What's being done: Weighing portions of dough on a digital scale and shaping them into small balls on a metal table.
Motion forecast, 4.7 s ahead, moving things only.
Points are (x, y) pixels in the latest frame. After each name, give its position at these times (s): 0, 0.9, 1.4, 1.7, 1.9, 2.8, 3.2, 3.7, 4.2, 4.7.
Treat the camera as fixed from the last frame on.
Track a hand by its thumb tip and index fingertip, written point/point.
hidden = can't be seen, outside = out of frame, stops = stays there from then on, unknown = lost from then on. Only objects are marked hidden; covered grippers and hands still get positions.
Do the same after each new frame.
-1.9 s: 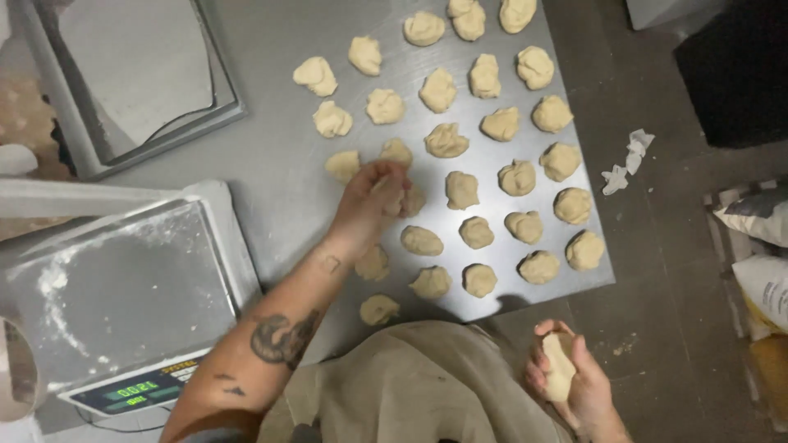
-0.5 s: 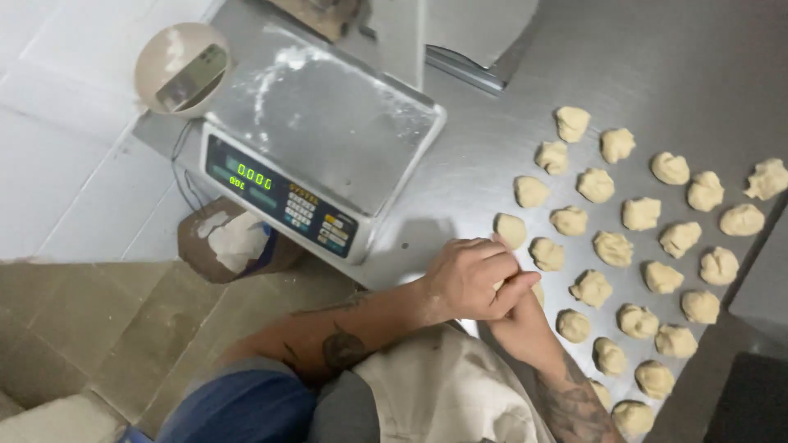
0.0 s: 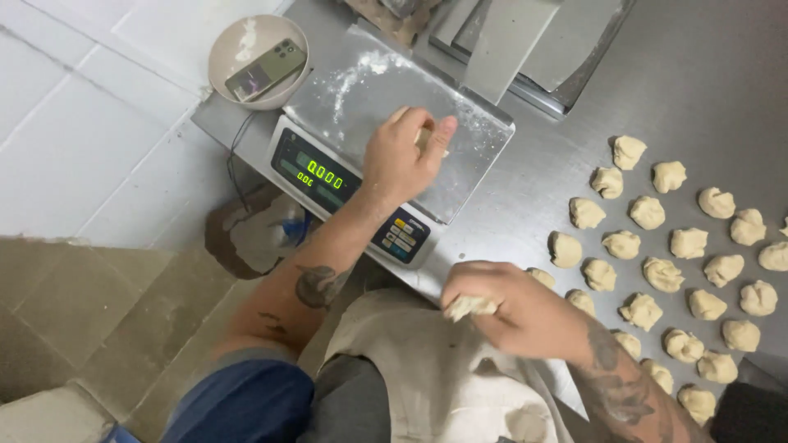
soft hunk of dough: (470, 306) (506, 292) (466, 198) (466, 198) (466, 198) (466, 198) (466, 198) (496, 217) (707, 396) outside
tapered dough portion: (426, 139) (413, 118) (424, 139) (452, 227) (444, 208) (415, 140) (415, 140) (425, 152) (539, 218) outside
left hand: (457, 127)/(434, 142) (487, 273)/(496, 275) (419, 133)/(428, 129) (466, 211)/(459, 208) (454, 211)/(430, 217) (448, 251)/(457, 248) (440, 262)/(444, 263) (420, 173)/(442, 143) (558, 203)/(563, 205) (787, 216)/outside
right hand: (486, 310)/(449, 317) (556, 290)/(516, 310) (531, 268)/(532, 247) (434, 243)/(470, 173) (422, 254)/(424, 253) (514, 252)/(491, 254) (500, 249)/(485, 258) (472, 242)/(480, 230) (581, 357)/(561, 362) outside/(660, 430)

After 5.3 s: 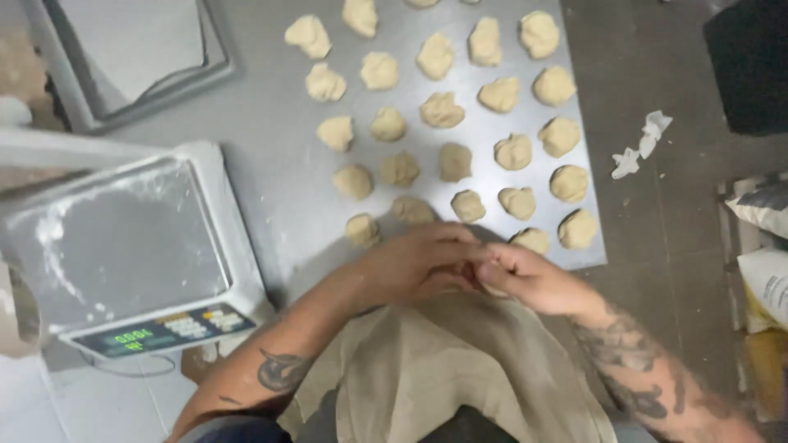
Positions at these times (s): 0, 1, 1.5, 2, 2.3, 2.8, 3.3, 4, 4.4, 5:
soft hunk of dough: (492, 281) outside outside (625, 389) (626, 396) (595, 435) (589, 398) outside outside outside
left hand: (472, 283)/(496, 254) (386, 351)/(389, 315) (443, 351)/(446, 340) (424, 275)/(422, 251) (553, 359)/(560, 329) (458, 258)/(459, 248) (545, 356)/(567, 323) (515, 252)/(523, 238) (689, 311)/(704, 276) (580, 234)/(572, 221)
right hand: (480, 270)/(466, 270) (422, 375)/(428, 317) (458, 377)/(467, 400) (558, 327)/(536, 301) (535, 340)/(501, 289) (559, 394)/(554, 403) (544, 342)/(530, 282) (739, 299)/(713, 316) (661, 307)/(627, 240) (682, 333)/(658, 339)

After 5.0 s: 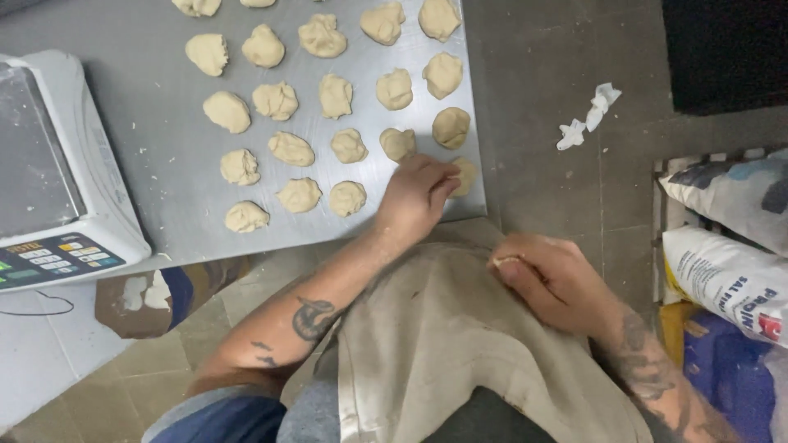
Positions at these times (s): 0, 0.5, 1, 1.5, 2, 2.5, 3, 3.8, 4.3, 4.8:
soft hunk of dough: (502, 262) (520, 252) (496, 237) (526, 259) (499, 233) (451, 252) (494, 256) (407, 273) (472, 247) (455, 246)
left hand: (457, 177)/(455, 165) (489, 236)/(504, 198) (494, 231)/(497, 217) (451, 137)/(450, 125) (480, 224)/(510, 197) (426, 240)/(435, 232) (401, 155)/(400, 148) (383, 207)/(388, 203) (353, 165)/(354, 148) (435, 273)/(444, 256)
right hand: (502, 267)/(490, 275) (505, 268)/(525, 185) (501, 213)/(471, 230) (530, 242)/(514, 275) (488, 237)/(481, 182) (450, 237)/(437, 242) (483, 250)/(469, 257) (406, 276)/(399, 289) (460, 246)/(440, 224) (441, 273)/(433, 262)

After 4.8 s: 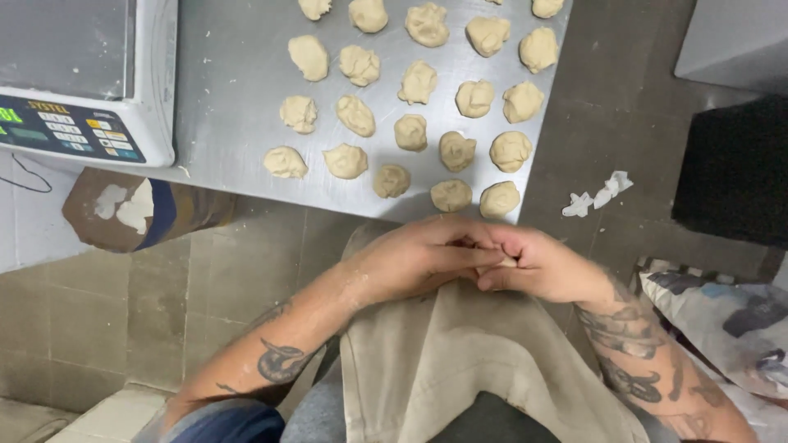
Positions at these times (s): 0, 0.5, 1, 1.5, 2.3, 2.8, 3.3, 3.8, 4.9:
soft hunk of dough: (505, 261) (431, 272) (414, 231) (392, 229) (402, 228) (332, 197) (313, 208) (363, 207) (450, 215)
left hand: (483, 279)/(500, 266) (383, 196)/(392, 192) (349, 137)/(356, 120) (371, 237)/(370, 221) (294, 133)/(285, 125) (312, 206)/(330, 181) (295, 82)/(304, 76) (309, 92)/(316, 87) (342, 92)/(353, 72)
right hand: (475, 283)/(471, 270) (411, 275)/(402, 280) (403, 227)/(398, 207) (375, 234)/(366, 237) (385, 222)/(379, 240) (322, 211)/(324, 143) (283, 202)/(292, 230) (347, 204)/(359, 162) (450, 193)/(440, 224)

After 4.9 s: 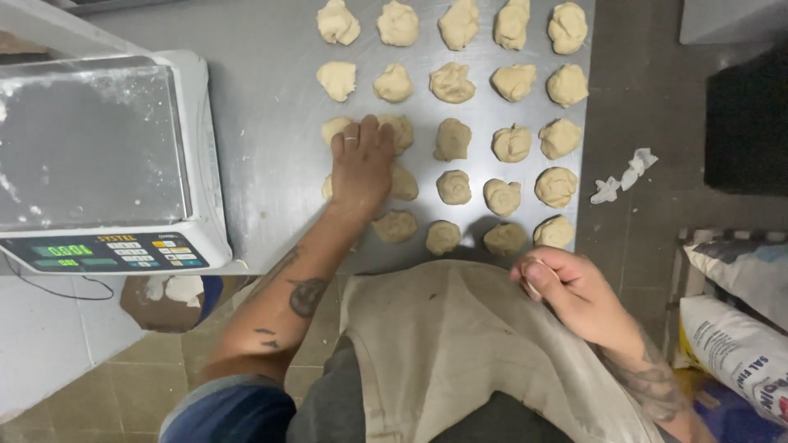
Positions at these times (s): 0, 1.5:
soft hunk of dough: (532, 278) (578, 301)
left hand: (380, 156)/(386, 133) (560, 301)/(592, 288)
right hand: (528, 258)/(522, 287) (538, 307)/(528, 257)

